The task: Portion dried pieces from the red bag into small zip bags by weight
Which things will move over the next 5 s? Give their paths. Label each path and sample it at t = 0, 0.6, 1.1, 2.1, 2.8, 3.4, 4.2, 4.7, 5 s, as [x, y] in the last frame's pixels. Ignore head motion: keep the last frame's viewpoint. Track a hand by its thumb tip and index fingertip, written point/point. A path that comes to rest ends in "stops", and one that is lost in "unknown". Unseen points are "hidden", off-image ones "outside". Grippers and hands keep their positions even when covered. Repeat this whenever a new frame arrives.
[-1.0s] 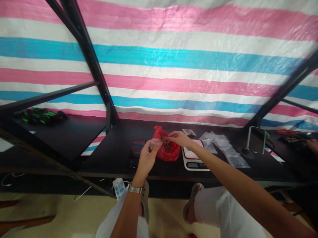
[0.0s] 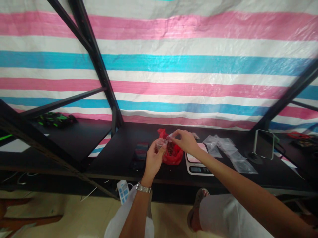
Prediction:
small clear zip bag: [161, 145] [178, 149] [195, 151] [195, 151] [196, 151] [187, 146] [191, 151] [193, 150] [194, 148]
small clear scoop cup: [169, 138] [168, 141] [167, 144] stops
left hand: [166, 144]/[163, 139] [171, 145]/[171, 140] [163, 140]/[164, 137] [162, 140]/[166, 139] [166, 142]/[170, 141] [183, 140]/[185, 143] [189, 143]/[188, 145] stops
right hand: [169, 137]/[172, 137] [183, 141]/[184, 144] [209, 138]/[207, 140] [210, 144]/[206, 144] [196, 143]/[195, 143] [191, 139]/[192, 132] [193, 144]/[193, 137] [192, 144]/[193, 133] [192, 144]/[191, 135]

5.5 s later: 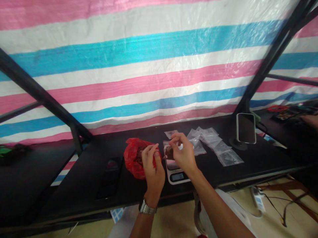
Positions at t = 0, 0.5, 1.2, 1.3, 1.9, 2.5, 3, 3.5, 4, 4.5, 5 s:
small clear zip bag: [169, 151] [175, 133] [179, 132] stops
small clear zip bag: hidden hidden [195, 140] [195, 137] [165, 147] [156, 145] [153, 156] [148, 166] [135, 170] [141, 191] [148, 191]
left hand: [156, 152]/[159, 147] [140, 157]/[140, 151] [133, 161]/[135, 157] [138, 160]/[139, 157] [165, 156]/[165, 159] [156, 154]/[153, 159] [154, 161]/[151, 153] [150, 168]/[147, 155] [137, 174]/[136, 161] [147, 193]/[148, 187] [154, 195]/[153, 187]
right hand: [172, 142]/[171, 137] [172, 131]/[169, 130] [197, 139]/[194, 134] [198, 133]/[197, 128] [170, 140]/[173, 136] [158, 154]/[156, 149] [158, 152]/[158, 155] [152, 159]/[152, 162] [146, 154]/[146, 159] [140, 155]/[141, 153] [141, 157]/[139, 156]

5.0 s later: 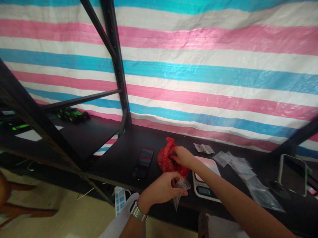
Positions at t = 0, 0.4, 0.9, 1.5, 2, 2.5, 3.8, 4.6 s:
small clear zip bag: [180, 188] [184, 187] [176, 188] [180, 184] [177, 167] [176, 168] [164, 162] [172, 163]
small clear scoop cup: [172, 155] [176, 158] [179, 158] [175, 156] [181, 155] [180, 156] [173, 156] [179, 152]
left hand: [188, 195]/[185, 188] [192, 190]/[187, 183] [184, 188]/[180, 185] [186, 184]/[183, 181] [183, 168]/[180, 160] [182, 167]/[180, 159] [165, 152]/[166, 155] [178, 163]/[175, 156]
right hand: [173, 157]/[170, 155] [177, 160]/[177, 158] [179, 159]/[179, 159] [176, 154]/[175, 158] [183, 150]/[182, 153] [183, 159]/[179, 156] [172, 154]/[170, 157] [179, 156]/[180, 147]

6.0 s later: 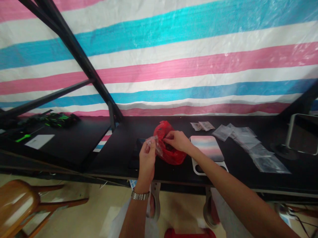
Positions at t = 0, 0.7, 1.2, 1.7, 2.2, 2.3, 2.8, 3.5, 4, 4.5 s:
small clear zip bag: [155, 145] [168, 148] [165, 148] [159, 146] [167, 141] [170, 140] [177, 142] [202, 140] [205, 145] [205, 145]
small clear scoop cup: [166, 141] [171, 139] [170, 135] [171, 143] hidden hidden hidden hidden [178, 142] [178, 142]
left hand: [154, 139]/[156, 138] [171, 148]/[166, 141] [168, 148]/[164, 141] [166, 146]/[158, 137] [172, 145]/[166, 134] [174, 145]/[170, 134] [171, 140]/[170, 140] [179, 139]/[182, 137] [174, 146]/[180, 147] [169, 146]/[175, 149]
right hand: [164, 140]/[165, 142] [173, 138]/[174, 138] [172, 139]/[173, 131] [172, 140]/[171, 141] [172, 140]/[172, 140] [177, 138]/[176, 138] [186, 138]/[185, 140] [209, 133]/[212, 135] [213, 136]/[214, 139] [221, 129]/[218, 133]

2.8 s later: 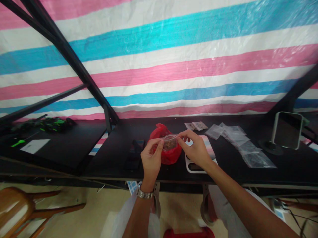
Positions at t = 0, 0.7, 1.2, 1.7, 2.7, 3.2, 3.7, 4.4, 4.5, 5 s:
small clear zip bag: [169, 142] [194, 139] [197, 145] [198, 144] [197, 144] [185, 145] [171, 159] [149, 150] [148, 150] [150, 144]
small clear scoop cup: hidden hidden [171, 142] [171, 142] [171, 142] hidden hidden [162, 142] [161, 142] [166, 138]
left hand: [163, 140]/[163, 141] [171, 140]/[174, 137] [167, 146]/[173, 147] [162, 146]/[168, 149] [162, 146]/[168, 149] [179, 151]/[169, 136] [176, 153]/[177, 150] [150, 142]/[153, 144] [148, 141]/[153, 144] [153, 142]/[151, 140]
right hand: [177, 138]/[176, 140] [199, 133]/[202, 134] [205, 135]/[206, 139] [211, 129]/[210, 133] [199, 135]/[197, 134] [192, 137]/[192, 142] [173, 143]/[170, 147] [162, 144]/[159, 142] [161, 144]/[158, 141] [168, 134]/[167, 132]

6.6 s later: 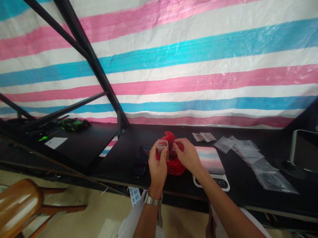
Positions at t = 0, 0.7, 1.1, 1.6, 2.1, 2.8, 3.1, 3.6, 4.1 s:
small clear zip bag: [162, 149] [207, 151] [207, 157] [207, 157] [207, 157] [189, 157] [177, 154] [176, 157] [177, 157]
left hand: [165, 146]/[161, 141] [171, 145]/[175, 142] [168, 147]/[171, 146] [166, 151]/[169, 150] [169, 151]/[172, 152] [191, 157]/[187, 152] [176, 151]/[179, 159] stops
right hand: [174, 144]/[173, 144] [209, 139]/[208, 145] [214, 143]/[212, 141] [222, 141]/[218, 142] [217, 146]/[212, 145] [195, 147]/[196, 149] [180, 146]/[180, 141] [178, 148]/[173, 150] [179, 149]/[174, 150]

